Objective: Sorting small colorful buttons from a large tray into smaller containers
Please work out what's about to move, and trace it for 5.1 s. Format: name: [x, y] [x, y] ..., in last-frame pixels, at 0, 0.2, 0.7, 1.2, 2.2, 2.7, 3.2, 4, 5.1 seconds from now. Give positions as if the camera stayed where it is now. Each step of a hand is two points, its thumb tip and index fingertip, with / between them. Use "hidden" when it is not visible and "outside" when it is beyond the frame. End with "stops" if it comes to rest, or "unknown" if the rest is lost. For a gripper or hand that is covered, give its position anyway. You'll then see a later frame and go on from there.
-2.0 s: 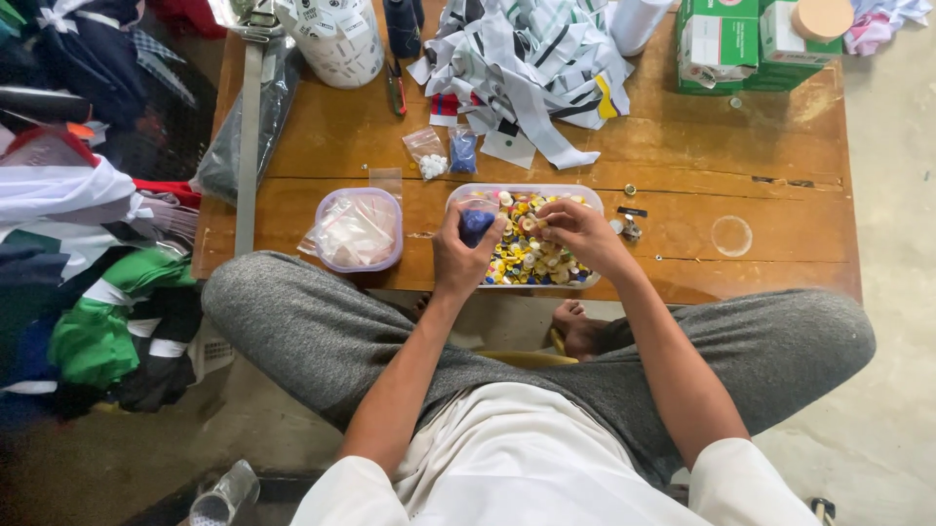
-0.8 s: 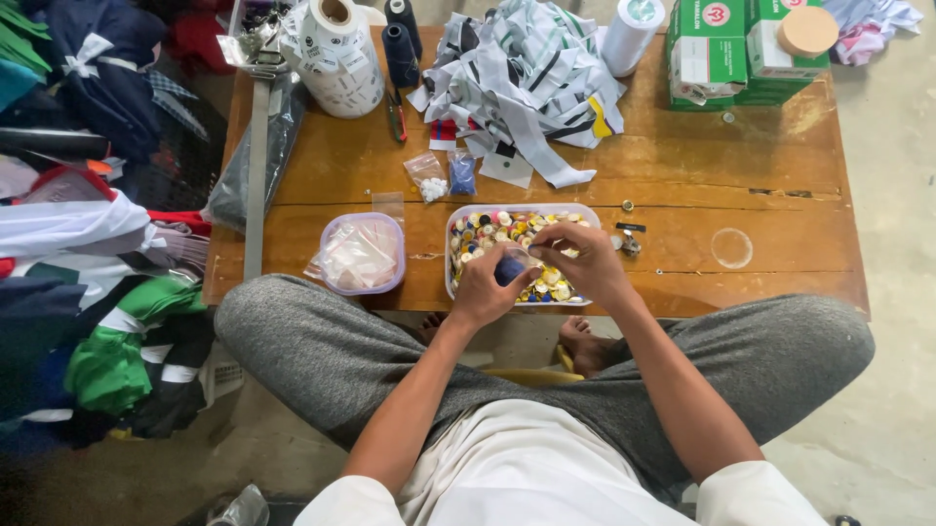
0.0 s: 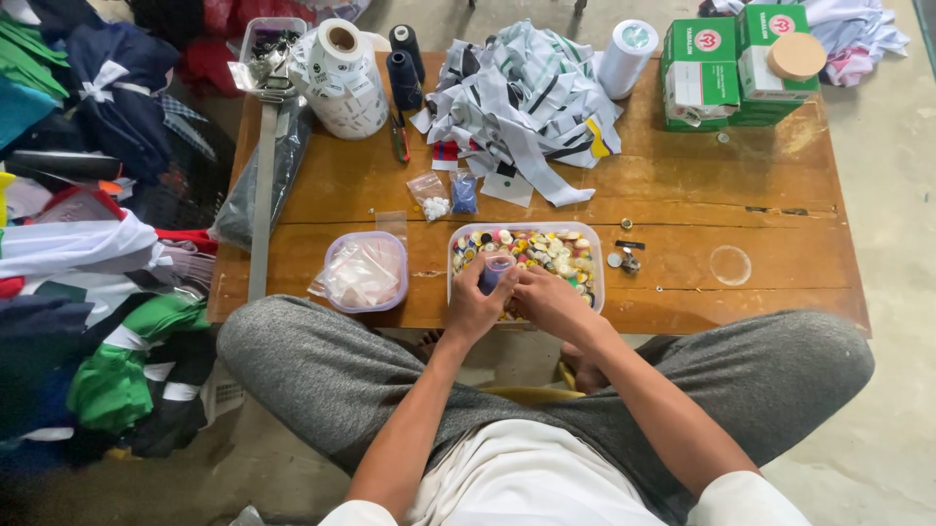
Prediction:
left hand: [519, 269]/[509, 265] [518, 268]/[508, 265] [522, 268]/[511, 265] [528, 270]/[514, 266] [529, 274]/[517, 269] [530, 276]/[520, 267] [536, 285]/[523, 268] [527, 283]/[518, 260] [520, 269]/[514, 256]
right hand: [514, 302]/[518, 300] [529, 286]/[522, 281] [552, 260]/[542, 249] [537, 276]/[533, 258] [543, 284]/[537, 277] [551, 261]/[541, 248] [539, 264]/[530, 257] [542, 276]/[533, 257] [542, 268]/[539, 247]

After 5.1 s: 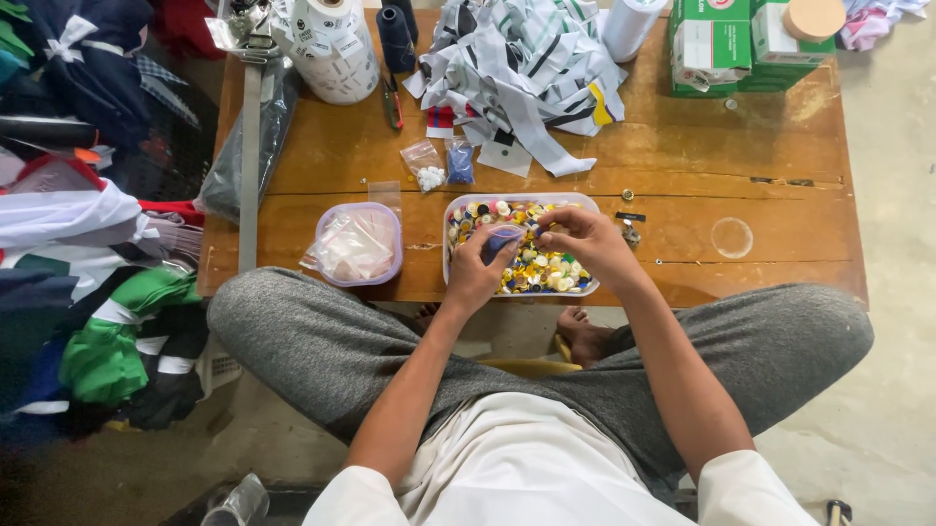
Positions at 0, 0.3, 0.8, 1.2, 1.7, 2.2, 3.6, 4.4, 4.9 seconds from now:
small clear plastic bag of blue buttons: [500, 243] [500, 243] [479, 238] [476, 239] [483, 239] [487, 240] [498, 246] stops
left hand: [519, 241]/[513, 227] [518, 243]/[514, 228] [503, 233]/[491, 228] [500, 233]/[488, 230] [505, 236]/[494, 230] [511, 235]/[499, 228] [527, 250]/[513, 232] [515, 245]/[497, 227] [520, 245]/[505, 227]
right hand: [542, 240]/[539, 218] [546, 247]/[536, 231] [508, 270]/[495, 253] [524, 263]/[516, 253] [556, 227]/[539, 213] [535, 245]/[531, 229] [515, 275]/[514, 254] [544, 231]/[533, 219] [532, 249]/[529, 238]

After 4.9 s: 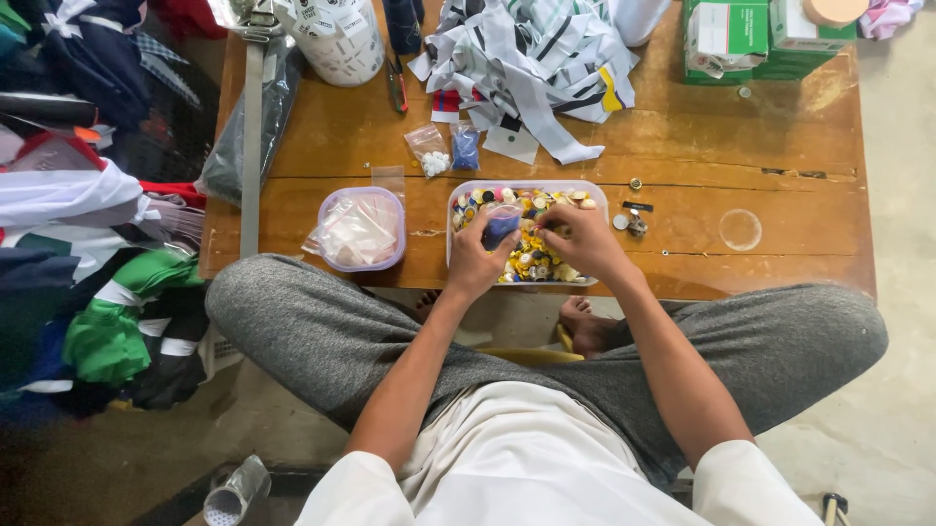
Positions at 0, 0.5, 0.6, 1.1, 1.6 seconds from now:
small clear plastic bag of blue buttons: [500, 226] [505, 236] [503, 235] [515, 245] [513, 242]
left hand: [526, 232]/[510, 213] [533, 238]/[518, 222] [534, 237]/[517, 225] [545, 249]/[532, 234] [549, 251]/[529, 237]

